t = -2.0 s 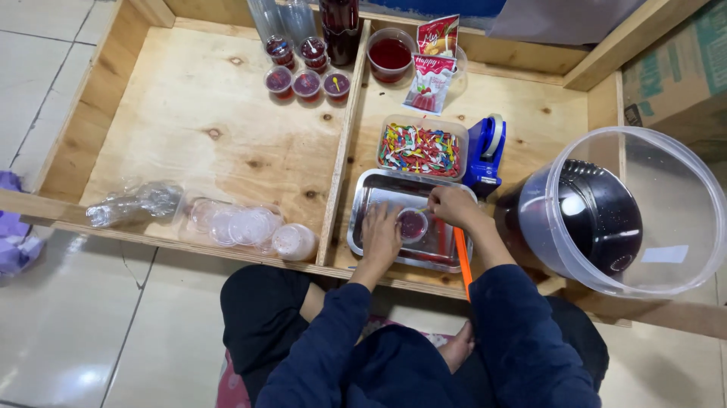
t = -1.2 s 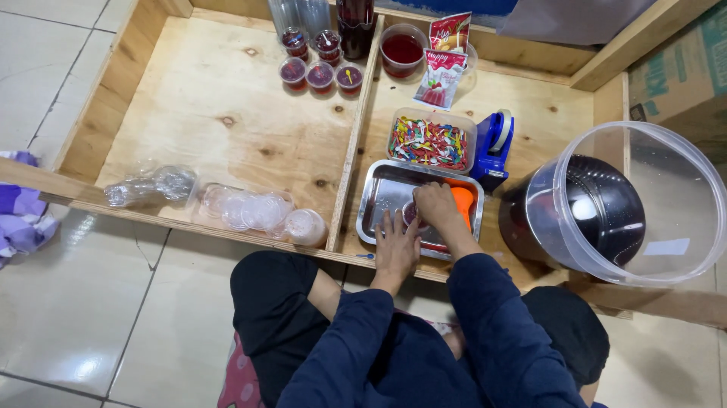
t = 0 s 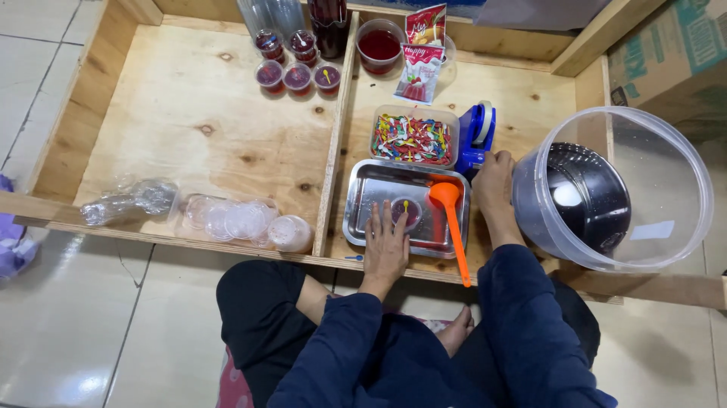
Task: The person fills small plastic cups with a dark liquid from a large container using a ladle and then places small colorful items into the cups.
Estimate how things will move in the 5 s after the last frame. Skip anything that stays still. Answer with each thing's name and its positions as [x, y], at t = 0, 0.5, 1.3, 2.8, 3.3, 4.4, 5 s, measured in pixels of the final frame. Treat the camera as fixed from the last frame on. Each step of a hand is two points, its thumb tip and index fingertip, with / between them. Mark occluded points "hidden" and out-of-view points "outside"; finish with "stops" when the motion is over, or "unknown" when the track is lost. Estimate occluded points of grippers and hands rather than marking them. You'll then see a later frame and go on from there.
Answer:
left hand: [408, 237]/[406, 214] [408, 236]/[406, 215] [404, 232]/[405, 218] [403, 235]/[404, 222] [402, 234]/[402, 222] [413, 218]/[409, 212] [406, 209]/[406, 212]
right hand: [486, 166]/[485, 158] [482, 161]/[483, 163] [482, 161]/[484, 166] [481, 172]/[482, 178] [476, 189]/[474, 192] [416, 213]/[416, 211] [415, 216]/[408, 206]

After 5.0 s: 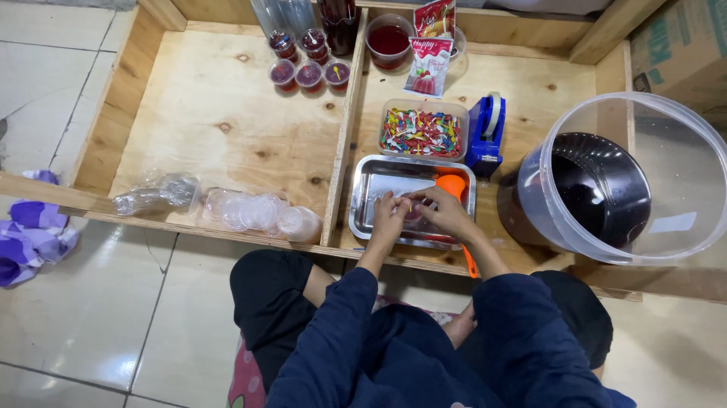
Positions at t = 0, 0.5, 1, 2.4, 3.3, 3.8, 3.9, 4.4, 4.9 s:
lidded cup of red liquid: [410, 210] [410, 210] [409, 206] [406, 212] [339, 137] [320, 114] [324, 111] [335, 108] [335, 104]
tiny yellow plastic spoon: [410, 198] [410, 198] [410, 198] [405, 206] [341, 131] [322, 110] [325, 107] [335, 105] [334, 102]
left hand: [409, 200]/[410, 203] [413, 204]/[408, 206] [410, 204]/[404, 206] [401, 207]/[394, 202] [331, 143]/[327, 127] [316, 115]/[309, 107] [324, 112]/[315, 106] stops
right hand: [416, 207]/[410, 196] [417, 203]/[419, 202] [414, 205]/[419, 206] [412, 206]/[415, 199] [350, 136]/[354, 123] [324, 139]/[314, 116] [322, 139]/[317, 115] [322, 127]/[325, 111] [328, 124]/[326, 107]

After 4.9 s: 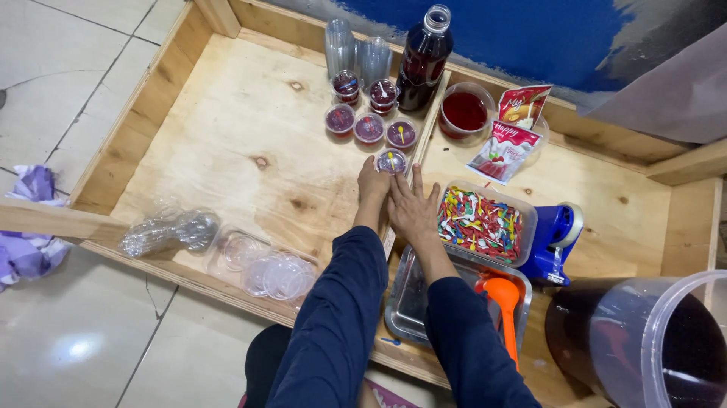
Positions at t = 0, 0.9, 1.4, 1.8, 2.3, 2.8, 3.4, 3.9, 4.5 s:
orange plastic ladle: [507, 314] [507, 314] [507, 314] [507, 314] [507, 314] [502, 309] [521, 321] [726, 339] [610, 292]
small clear plastic cup: [337, 303] [337, 303] [336, 300] [367, 303] [471, 302] [479, 286] [498, 309] [502, 316] [494, 318]
left hand: [383, 170]/[373, 157] [308, 255]/[316, 237] [331, 332]/[315, 281] [306, 326]/[285, 292] [448, 315]/[458, 311] [510, 313]/[472, 274] [532, 355]/[497, 291] [537, 367]/[502, 300] [530, 363]/[496, 299]
right hand: [391, 198]/[390, 176] [361, 276]/[361, 261] [328, 317]/[325, 282] [357, 321]/[368, 283] [473, 329]/[528, 293] [503, 342]/[524, 320] [551, 390]/[548, 374] outside [637, 321]/[635, 319]

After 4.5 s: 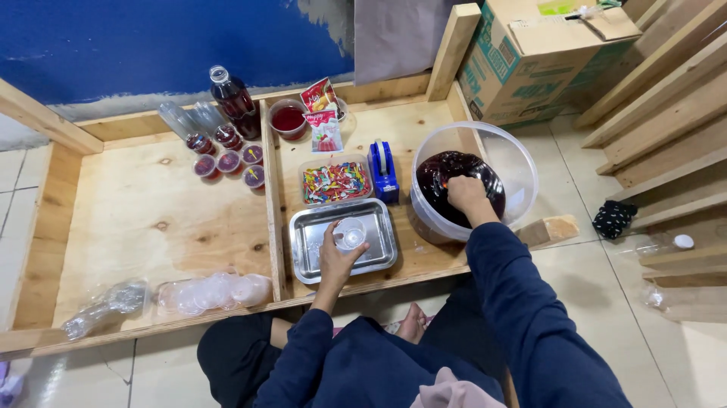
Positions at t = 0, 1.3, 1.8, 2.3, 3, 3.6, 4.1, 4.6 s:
orange plastic ladle: [445, 185] hidden [437, 202] [447, 208] [459, 215] stops
small clear plastic cup: [349, 236] [354, 246] [352, 250] [355, 249] [356, 252] [341, 254] stops
left hand: [370, 246]/[337, 221] [370, 252]/[340, 232] [370, 257]/[340, 236] [372, 258]/[343, 237] [373, 261]/[344, 241] [360, 262]/[329, 243] stops
right hand: [454, 191]/[456, 191] [472, 196]/[473, 200] [445, 194]/[446, 196] [478, 180]/[479, 184] [462, 212]/[461, 210] [479, 180]/[479, 183] [455, 203]/[457, 204] [479, 181]/[482, 186]

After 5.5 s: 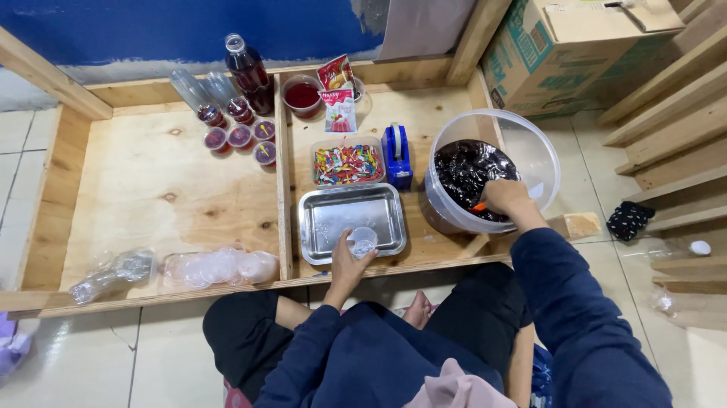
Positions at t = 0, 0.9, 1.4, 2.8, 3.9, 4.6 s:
orange plastic ladle: [479, 206] [474, 198] [491, 188] [468, 168] [481, 185] [461, 182]
right hand: [485, 203]/[482, 201] [482, 199]/[481, 198] [504, 180]/[504, 183] [477, 159]/[472, 159] [492, 174]/[493, 177] [461, 184]/[464, 179]

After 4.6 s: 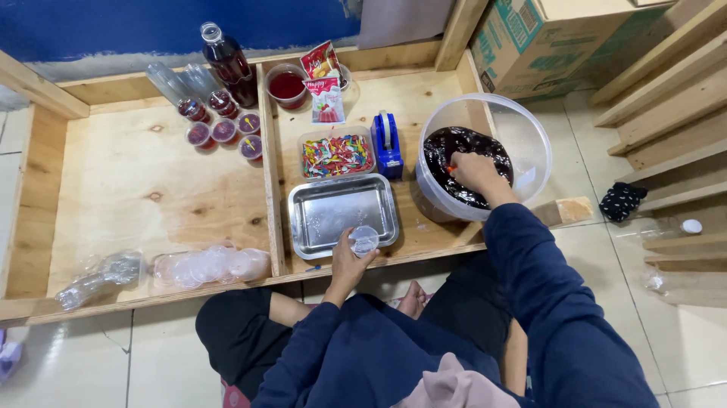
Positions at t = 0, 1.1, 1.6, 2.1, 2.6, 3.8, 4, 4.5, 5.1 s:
orange plastic ladle: [450, 169] [465, 184] [458, 184] [474, 160] [484, 170] [485, 177] [459, 187] [419, 196] [411, 209]
small clear plastic cup: [363, 240] [366, 245] [359, 248] [363, 249] [361, 248] [405, 197] [397, 193] [377, 199] [383, 198]
left hand: [379, 253]/[352, 229] [382, 259]/[355, 233] [375, 262]/[348, 236] [378, 263]/[351, 237] [377, 262]/[349, 236] [419, 214]/[393, 178] [413, 212]/[386, 177] [397, 212]/[368, 182] [402, 211]/[371, 181]
right hand: [451, 171]/[453, 166] [466, 182]/[469, 181] [452, 188]/[450, 184] [487, 170]/[487, 163] [501, 167]/[499, 168] [549, 178]/[534, 178] [521, 186]/[508, 186] [461, 211]/[453, 208] [444, 241]/[441, 233]

